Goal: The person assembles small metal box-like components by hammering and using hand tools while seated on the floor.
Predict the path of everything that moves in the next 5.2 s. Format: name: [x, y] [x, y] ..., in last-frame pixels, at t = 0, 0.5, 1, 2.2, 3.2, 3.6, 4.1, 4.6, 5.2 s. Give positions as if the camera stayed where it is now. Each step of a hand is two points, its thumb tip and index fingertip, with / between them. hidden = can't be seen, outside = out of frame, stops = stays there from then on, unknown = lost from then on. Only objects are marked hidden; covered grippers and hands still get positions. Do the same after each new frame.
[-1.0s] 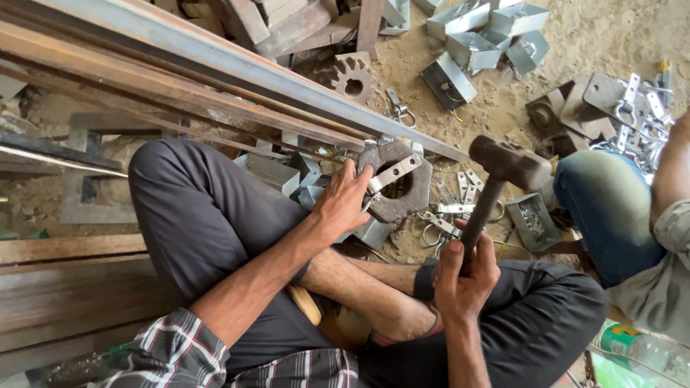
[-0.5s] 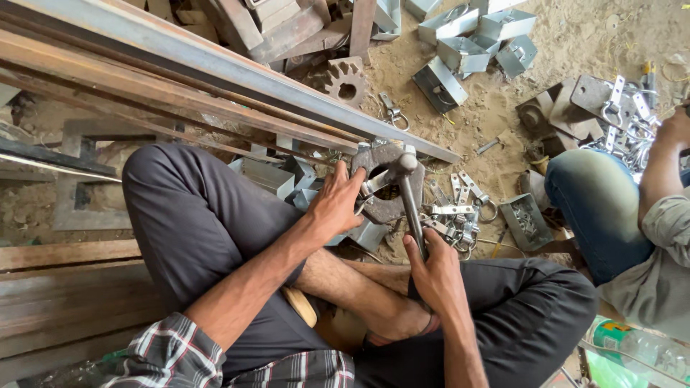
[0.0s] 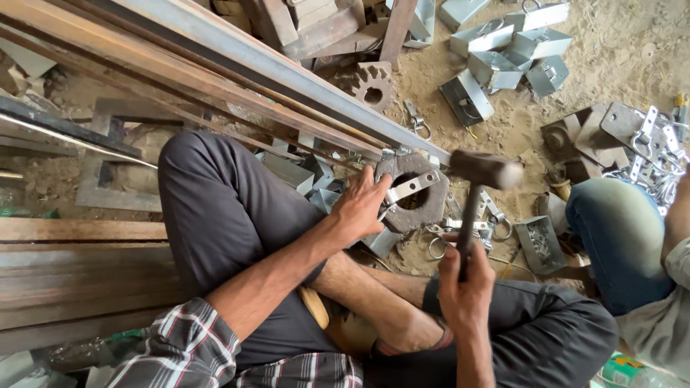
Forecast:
metal-handled hammer: [473, 199] [452, 202] [462, 201] [414, 201] [414, 206] [417, 206] [437, 205] [436, 203] [433, 201]
shiny metal latch strap with ring: [404, 191] [398, 197] [399, 191] [379, 190] [376, 193] [380, 193] [395, 187] [396, 188] [394, 195]
left hand: [374, 229]/[382, 181] [371, 220]/[373, 188] [377, 190]/[378, 184] [369, 223]/[361, 160] [360, 235]/[354, 163] [362, 235]/[357, 163] [371, 236]/[360, 165] [371, 237]/[362, 167] [366, 237]/[365, 169]
right hand: [450, 249]/[446, 244] [446, 245]/[437, 249] [451, 245]/[443, 251] [410, 247]/[421, 245] [407, 250]/[419, 247] [407, 248]/[418, 255] [430, 248]/[435, 254] [431, 247]/[429, 255] [432, 238]/[428, 250]

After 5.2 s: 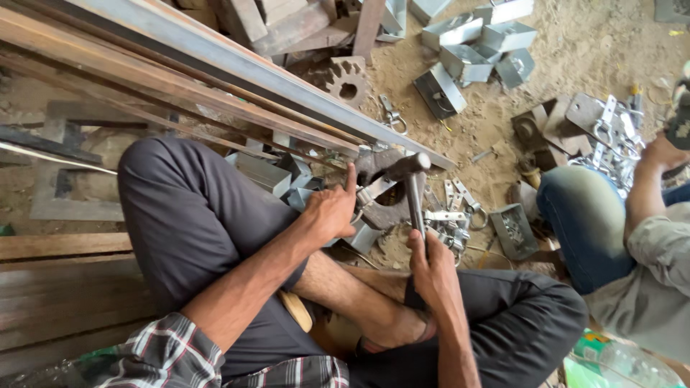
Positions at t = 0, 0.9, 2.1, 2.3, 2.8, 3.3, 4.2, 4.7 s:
metal-handled hammer: [414, 194] [423, 193] [401, 199] [399, 198] [428, 192] [402, 197] stops
shiny metal latch strap with ring: [374, 190] [374, 184] [363, 189] [364, 190] [360, 148] [360, 199] [405, 223] [402, 213]
left hand: [348, 233]/[344, 164] [341, 212]/[343, 173] [346, 224]/[336, 163] [338, 218]/[336, 168] [350, 173]/[353, 159] [392, 184]/[384, 187] [404, 234]/[394, 233] [400, 222]/[392, 214]
right hand: [415, 232]/[411, 243] [425, 232]/[413, 246] [407, 236]/[419, 243] [407, 236]/[416, 247] [434, 227]/[419, 240] [418, 219]/[416, 219] [437, 217]/[425, 216] [441, 215]/[434, 212]

